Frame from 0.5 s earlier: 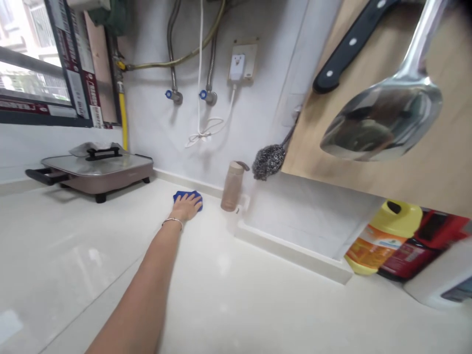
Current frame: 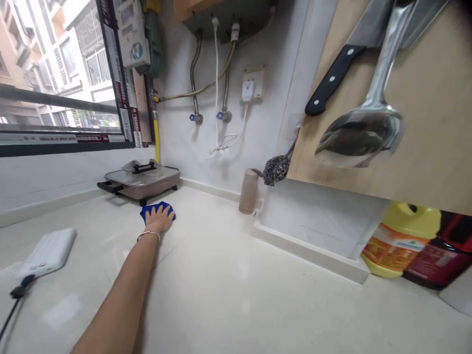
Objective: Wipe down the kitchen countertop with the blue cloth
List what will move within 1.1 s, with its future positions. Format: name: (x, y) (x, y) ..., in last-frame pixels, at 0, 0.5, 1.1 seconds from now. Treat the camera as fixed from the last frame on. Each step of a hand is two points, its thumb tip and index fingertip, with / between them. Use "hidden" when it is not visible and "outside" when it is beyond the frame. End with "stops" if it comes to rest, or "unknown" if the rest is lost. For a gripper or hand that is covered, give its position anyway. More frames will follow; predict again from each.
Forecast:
blue cloth: (157, 211) (121, 252) outside
left hand: (172, 212)/(167, 207) (151, 247)/(138, 238) outside/(236, 351)

